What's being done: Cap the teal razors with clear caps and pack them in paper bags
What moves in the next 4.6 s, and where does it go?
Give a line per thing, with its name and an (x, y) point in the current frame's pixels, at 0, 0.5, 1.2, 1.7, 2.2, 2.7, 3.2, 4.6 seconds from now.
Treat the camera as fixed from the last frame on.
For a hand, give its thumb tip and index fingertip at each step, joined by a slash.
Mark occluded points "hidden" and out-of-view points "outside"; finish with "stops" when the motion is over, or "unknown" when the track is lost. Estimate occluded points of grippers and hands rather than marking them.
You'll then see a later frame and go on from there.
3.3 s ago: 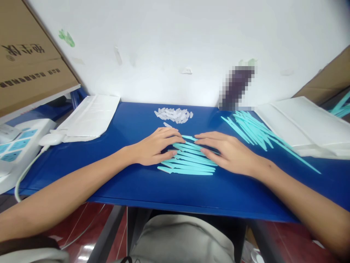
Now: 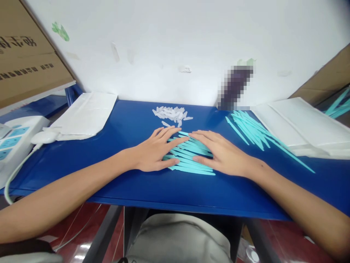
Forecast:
teal razor: (189, 134) (190, 136) (189, 135) (190, 136) (188, 139) (198, 137) (198, 135) (184, 129)
clear plastic cap: hidden hidden hidden hidden (165, 125) (166, 130) (163, 131) (175, 129)
left hand: (180, 164)/(190, 140) (178, 150)/(185, 134) (178, 146)/(183, 133) (178, 145)/(182, 132) (159, 125)/(159, 127) (164, 133)/(167, 132) (161, 132)/(166, 134) (177, 131)/(173, 132)
right hand: (193, 159)/(188, 136) (194, 155)/(187, 137) (195, 162)/(184, 146) (199, 153)/(191, 138) (201, 151)/(190, 143) (210, 141)/(204, 142) (213, 138)/(206, 141) (194, 131)/(187, 133)

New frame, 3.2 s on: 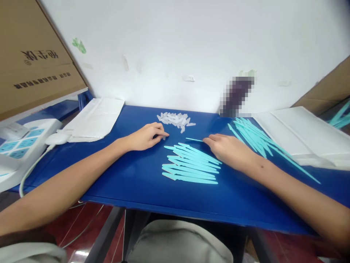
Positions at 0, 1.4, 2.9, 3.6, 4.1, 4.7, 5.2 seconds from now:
teal razor: (200, 140) (187, 134) (196, 136) stops
teal razor: (198, 151) (198, 151) (194, 136) (193, 142) (195, 140) stops
clear plastic cap: (167, 136) (178, 132) (184, 133) stops
clear plastic cap: hidden hidden (166, 132) (178, 139) (184, 138) stops
left hand: (164, 137)/(169, 138) (180, 137)/(176, 137) (166, 132)/(164, 133) (174, 138)/(176, 141) (174, 134)/(178, 136) (167, 132)/(173, 125) (171, 138)/(179, 140)
right hand: (215, 144)/(208, 146) (196, 137)/(189, 138) (210, 141)/(210, 144) (204, 145)/(199, 146) (203, 144)/(199, 142) (204, 150)/(202, 152) (206, 149)/(206, 151)

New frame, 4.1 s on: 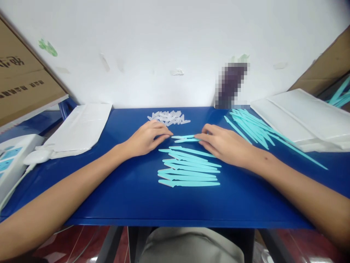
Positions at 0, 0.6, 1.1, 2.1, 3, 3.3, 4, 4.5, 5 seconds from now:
teal razor: (192, 151) (190, 147) (192, 145) stops
teal razor: (185, 155) (185, 155) (185, 155) (185, 155) (185, 155) (185, 155) (198, 147) (198, 148) (198, 150)
clear plastic cap: hidden hidden (171, 141) (171, 141) (176, 145) stops
left hand: (168, 136)/(173, 137) (161, 134)/(167, 125) (166, 140)/(174, 141) (167, 140)/(166, 141) (176, 146)/(172, 149) (160, 131)/(161, 130) (152, 127)/(156, 124) (156, 132)/(156, 127) (157, 132)/(159, 131)
right hand: (200, 142)/(196, 140) (202, 149)/(200, 151) (204, 147)/(205, 149) (205, 146)/(204, 149) (200, 146)/(198, 149) (201, 144)/(199, 143) (212, 148)/(217, 155) (208, 150)/(209, 155) (205, 153)/(213, 159)

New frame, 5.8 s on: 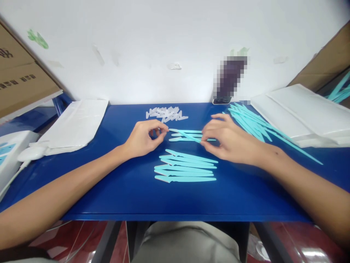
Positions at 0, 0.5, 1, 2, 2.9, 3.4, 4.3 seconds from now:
teal razor: (191, 137) (195, 143) (193, 144) (189, 142) stops
teal razor: (191, 156) (191, 156) (191, 156) (191, 151) (193, 144) (193, 146) (187, 145)
clear plastic cap: (169, 130) (173, 142) (175, 144) (177, 141) stops
clear plastic cap: hidden hidden hidden (155, 128) (171, 140) (172, 146) (172, 140)
left hand: (166, 134)/(168, 131) (173, 144)/(173, 144) (177, 145)/(171, 146) (156, 132)/(158, 129) (167, 141)/(170, 141) (168, 148)/(169, 147) (162, 132)/(164, 124)
right hand: (203, 141)/(206, 148) (205, 144)/(204, 149) (203, 145)/(203, 150) (202, 151)/(199, 153) (207, 144)/(207, 148) (209, 146)/(211, 151) (194, 160)/(193, 159)

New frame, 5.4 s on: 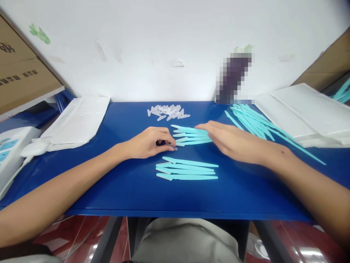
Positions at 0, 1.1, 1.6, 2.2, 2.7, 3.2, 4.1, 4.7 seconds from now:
teal razor: (194, 142) (187, 150) stops
teal razor: (190, 162) (190, 162) (190, 159) (191, 154) (194, 152) (193, 151) (190, 149) (190, 148)
teal razor: (185, 167) (185, 167) (185, 167) (185, 167) (185, 167) (185, 167) (185, 167) (191, 158)
clear plastic cap: hidden (166, 119) (161, 129) (165, 141) (168, 141) (174, 149) (177, 146) (176, 146)
clear plastic cap: hidden hidden hidden (149, 113) (149, 113) (149, 113) (148, 114) (162, 142)
left hand: (174, 149)/(176, 150) (166, 129)/(170, 120) (158, 129)/(163, 127) (165, 145)/(166, 144) (168, 145)/(163, 145) (173, 150)/(170, 151) (147, 120)/(150, 116) (161, 144)/(162, 143)
right hand: (212, 138)/(196, 131) (197, 146)/(197, 142) (198, 160)/(196, 162) (203, 152)/(203, 157) (206, 154)/(205, 158) (208, 154)/(211, 158) (198, 152)/(193, 149) (209, 157)/(208, 160)

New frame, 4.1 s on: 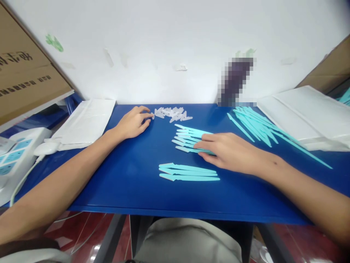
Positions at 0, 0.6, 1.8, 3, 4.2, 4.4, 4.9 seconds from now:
teal razor: (188, 168) (194, 159) (203, 154) (198, 153) (192, 157) stops
teal razor: (189, 178) (189, 178) (189, 178) (189, 178) (190, 183) stops
clear plastic cap: (152, 116) (166, 143) (177, 153) (185, 153) (179, 158) stops
left hand: (150, 122)/(153, 118) (164, 146)/(165, 144) (175, 154)/(176, 155) (184, 155)/(182, 158) (155, 128)/(162, 128) (156, 129)/(160, 129) (154, 133)/(157, 133)
right hand: (200, 153)/(196, 151) (211, 159)/(210, 162) (221, 156)/(222, 160) (211, 155)/(207, 160) (202, 173)/(205, 173) (199, 176)/(200, 171) (200, 178)/(198, 177)

